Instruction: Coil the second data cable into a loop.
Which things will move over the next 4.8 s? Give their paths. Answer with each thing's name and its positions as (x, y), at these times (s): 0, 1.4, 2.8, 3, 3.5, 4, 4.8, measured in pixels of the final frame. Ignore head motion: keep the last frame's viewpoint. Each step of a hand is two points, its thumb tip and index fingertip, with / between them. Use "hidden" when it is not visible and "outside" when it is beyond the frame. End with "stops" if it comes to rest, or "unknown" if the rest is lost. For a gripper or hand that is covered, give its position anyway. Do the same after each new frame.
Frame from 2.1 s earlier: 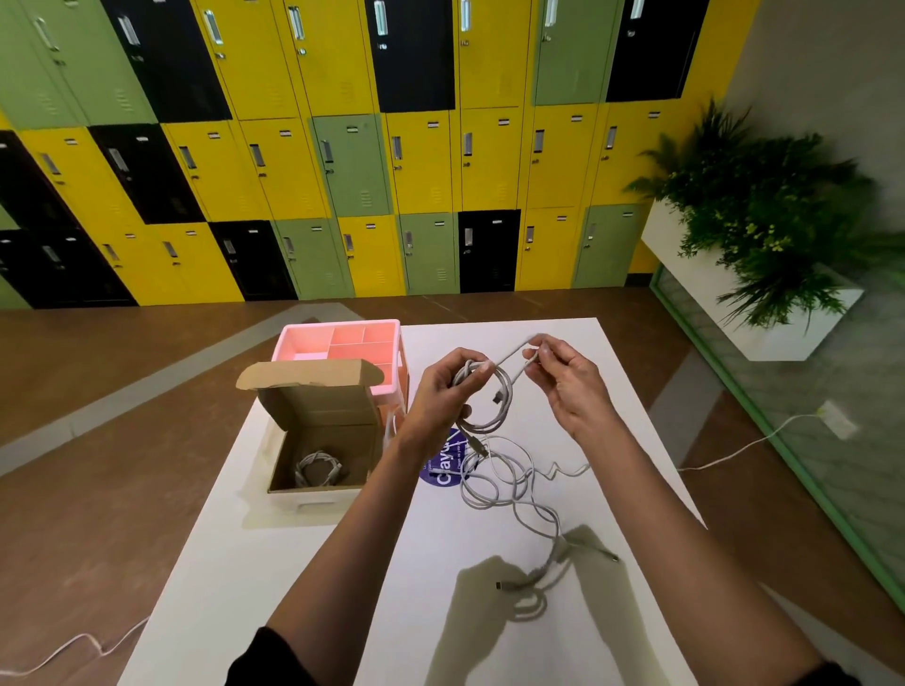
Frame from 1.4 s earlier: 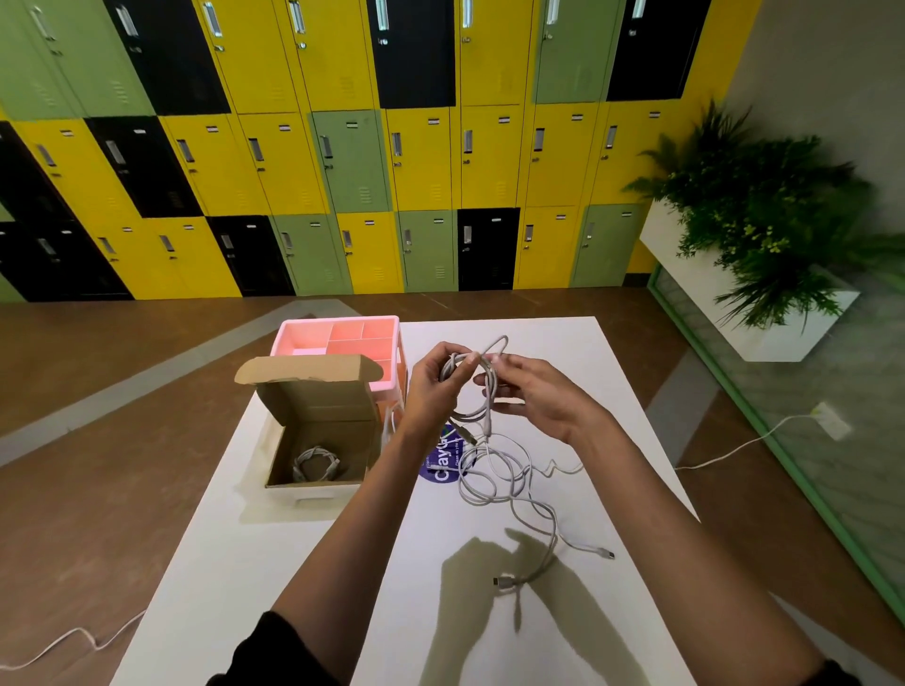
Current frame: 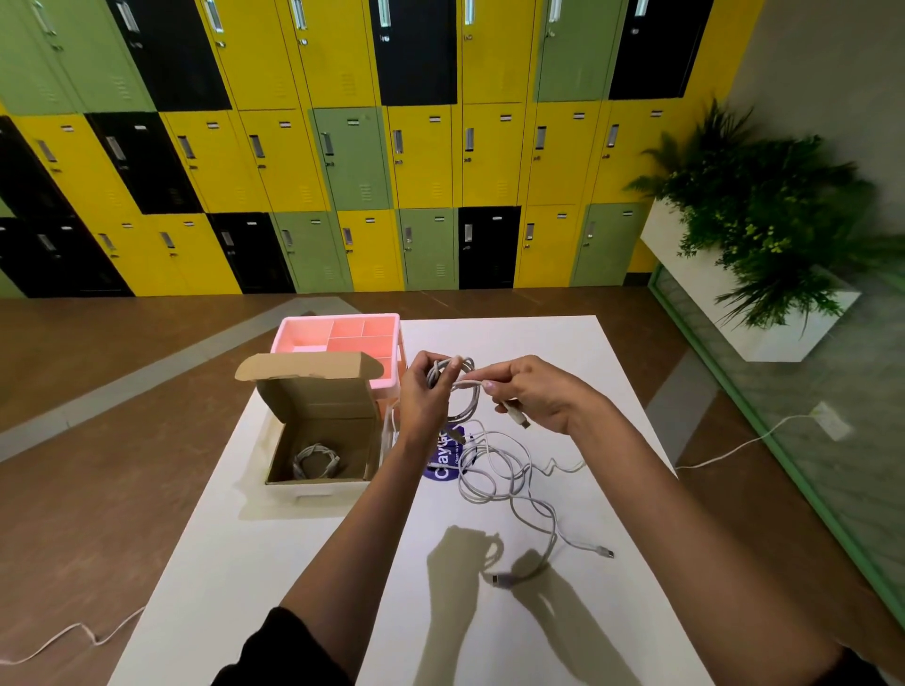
grey-white data cable: (460, 389) (478, 399) (476, 385) (477, 386) (472, 383) stops
left hand: (459, 360)/(455, 366) (487, 388)/(488, 374) (485, 359)/(477, 361) (483, 355)/(472, 355) (466, 352)/(457, 352) (456, 358)/(448, 357) (456, 354)/(458, 371)
right hand: (489, 390)/(465, 382) (535, 361)/(517, 359) (496, 369)/(480, 368) (481, 387)/(472, 380) (482, 397)/(488, 392) (490, 387)/(474, 396) (496, 404)/(489, 406)

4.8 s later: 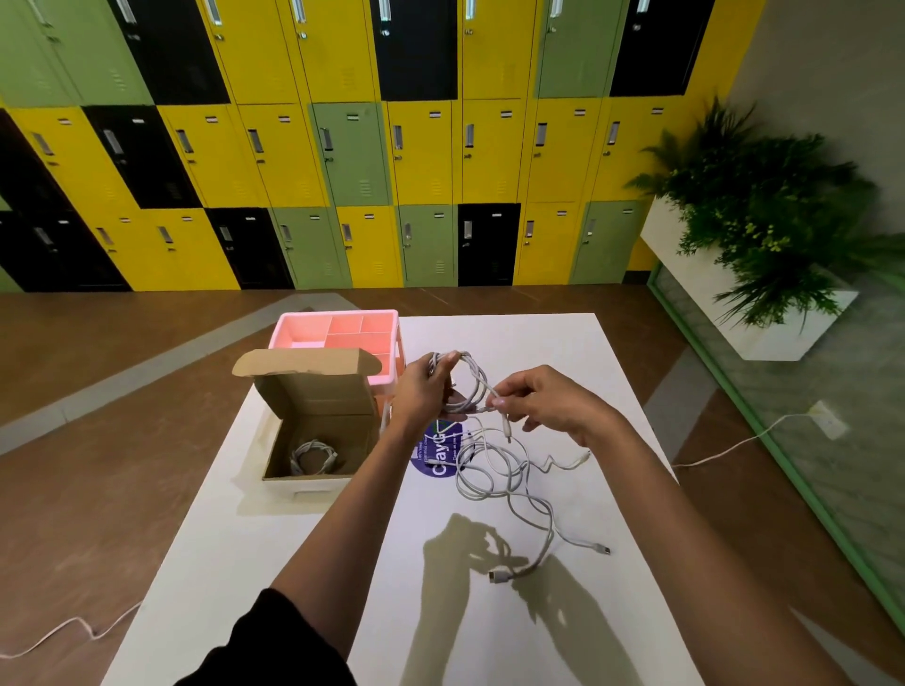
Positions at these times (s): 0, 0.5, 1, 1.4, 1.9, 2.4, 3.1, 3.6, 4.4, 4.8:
grey-white data cable: (465, 383) (470, 377) (476, 370) (480, 364) (485, 355) (495, 339) (509, 354) (511, 357) (496, 369) (489, 369)
left hand: (455, 351)/(456, 368) (456, 342)/(460, 359) (490, 372)/(475, 375) (486, 380)/(471, 371) (489, 365)/(483, 369) (501, 353)/(494, 357) (497, 357)/(499, 367) (490, 353)/(505, 369) (468, 357)/(486, 371) (488, 370)/(487, 373)
right hand: (494, 401)/(487, 403) (500, 401)/(499, 395) (520, 387)/(515, 382) (524, 375)/(518, 370) (523, 367)/(521, 362) (525, 365)/(519, 357) (518, 366)/(517, 360) (521, 371)/(511, 370) (502, 379)/(495, 373) (500, 379)/(494, 378)

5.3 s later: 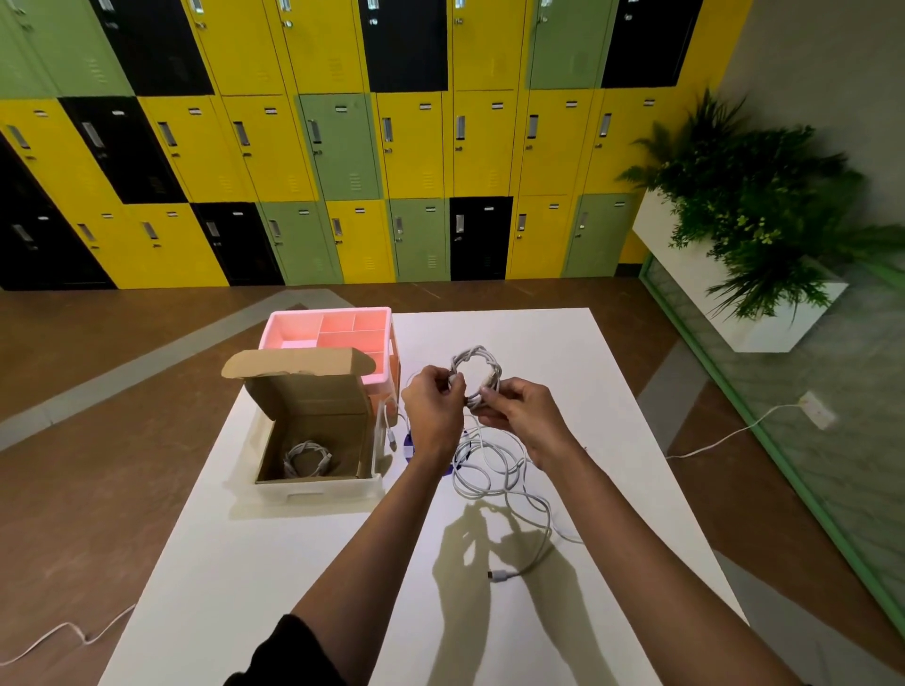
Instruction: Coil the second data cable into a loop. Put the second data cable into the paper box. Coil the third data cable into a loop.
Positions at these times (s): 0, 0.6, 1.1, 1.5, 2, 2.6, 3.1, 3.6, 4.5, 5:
grey-white data cable: (475, 376) (468, 395) (438, 425) (365, 448) (320, 435) stops
left hand: (457, 372)/(452, 372) (442, 391)/(441, 402) (414, 409)/(409, 411) (340, 450)/(333, 441) (293, 450)/(289, 439) (294, 449)/(291, 436) (409, 455)/(414, 453) (517, 556)/(514, 551) (533, 469)/(549, 477) (491, 388)/(511, 406)
right hand: (481, 390)/(478, 393) (477, 412)/(475, 412) (455, 421)/(454, 424) (380, 451)/(378, 451) (330, 433)/(336, 437) (332, 431)/(325, 427) (471, 460)/(461, 461) (568, 530)/(545, 521) (561, 452)/(540, 436) (536, 372)/(535, 371)

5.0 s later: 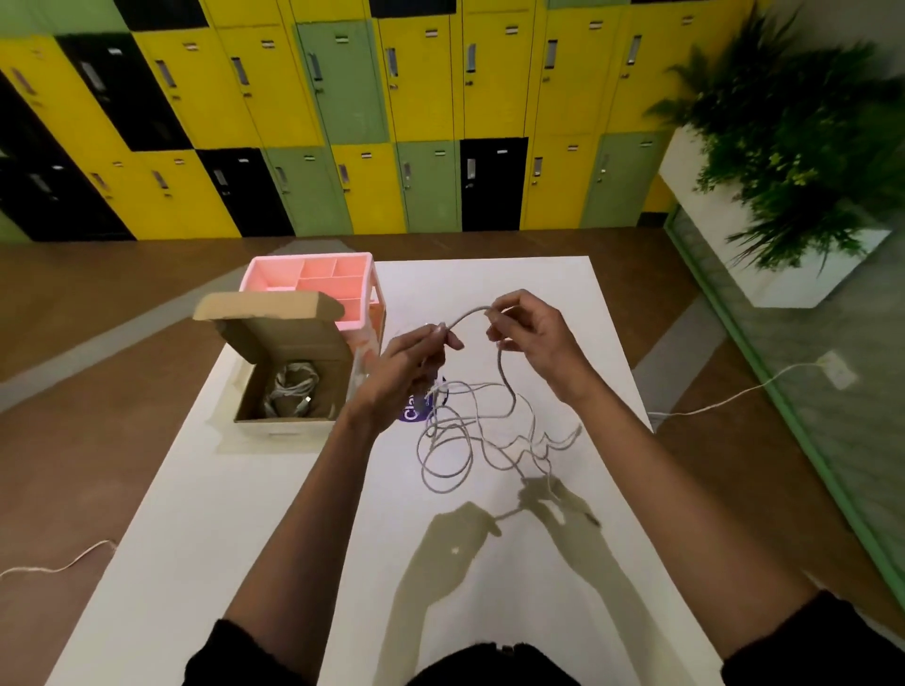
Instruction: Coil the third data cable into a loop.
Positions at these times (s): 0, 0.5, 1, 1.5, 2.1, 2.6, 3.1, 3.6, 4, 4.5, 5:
grey-white data cable: (474, 410) (448, 425) (469, 424) (468, 384) (455, 376) (454, 315) (395, 297) (388, 325) (406, 316) (410, 306) (406, 305)
left hand: (441, 330)/(460, 349) (388, 289)/(425, 280) (385, 308)/(416, 317) (408, 289)/(450, 313) (401, 289)/(403, 311) (357, 245)/(402, 237) (353, 245)/(380, 230) (372, 267)/(396, 261) (402, 297)/(432, 300) (385, 275)/(377, 299) (383, 278)/(372, 301)
right hand: (490, 314)/(490, 313) (447, 345)/(437, 364) (430, 330)/(428, 330) (416, 267)/(435, 280) (416, 269)/(422, 287) (464, 310)/(452, 324) (423, 330)/(407, 339) (398, 332)/(399, 348) (399, 248)/(402, 251) (418, 258)/(409, 288) (407, 288)/(406, 307)

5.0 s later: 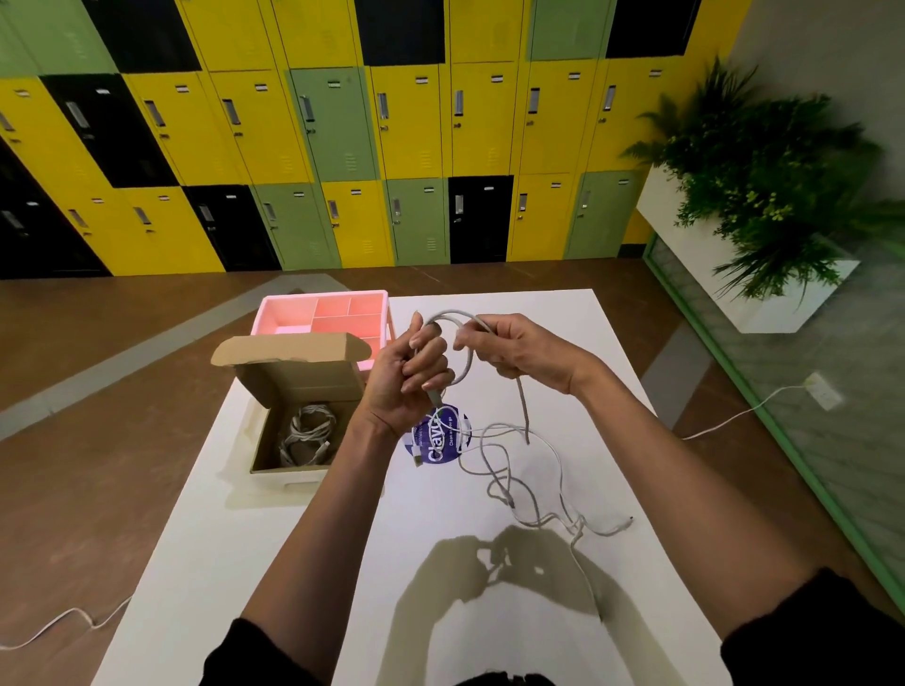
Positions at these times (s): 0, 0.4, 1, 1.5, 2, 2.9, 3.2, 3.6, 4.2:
grey-white data cable: (451, 348) (457, 347) (439, 343) (428, 348) (459, 378) (459, 376) (468, 371) (473, 373) (480, 386)
left hand: (430, 321)/(428, 347) (436, 317)/(430, 342) (419, 301)/(450, 291) (444, 337)/(445, 340) (467, 358)/(494, 364) (443, 340)/(426, 368) (441, 340)/(460, 363) (453, 343)/(465, 368) (463, 352)/(450, 381)
right hand: (460, 333)/(458, 351) (471, 328)/(467, 350) (465, 370)/(455, 392) (464, 373)/(469, 397) (470, 318)/(475, 329) (472, 351)/(470, 387) (478, 338)/(485, 375) (483, 343)/(491, 371) (476, 351)/(498, 391)

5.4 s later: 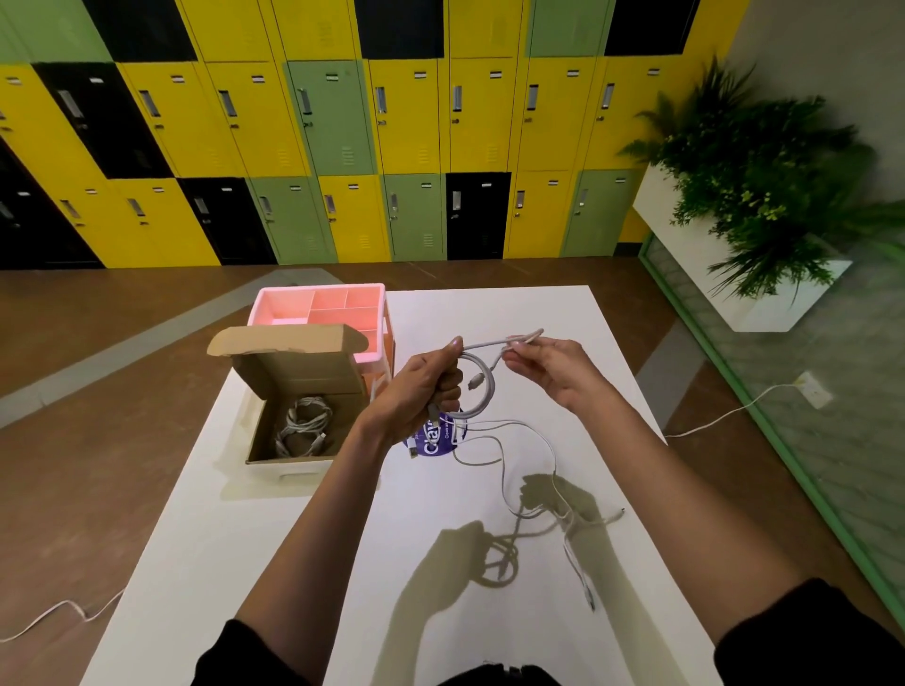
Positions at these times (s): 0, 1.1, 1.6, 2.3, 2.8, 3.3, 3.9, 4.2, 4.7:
grey-white data cable: (468, 383) (455, 375) (456, 385) (455, 371) (460, 383) (458, 384) (459, 386) (442, 377) (424, 371)
left hand: (459, 342)/(449, 371) (442, 338)/(444, 367) (450, 352)/(452, 379) (430, 340)/(435, 370) (443, 354)/(455, 382) (436, 347)/(449, 376) (473, 369)/(469, 368) (449, 356)/(449, 360) (422, 346)/(425, 348)
right hand: (512, 347)/(503, 344) (463, 359)/(475, 366) (462, 326)/(447, 339) (488, 328)/(515, 329) (478, 374)/(490, 376) (454, 374)/(463, 378) (487, 353)/(491, 355) (500, 324)/(502, 326) (508, 394)/(503, 394)

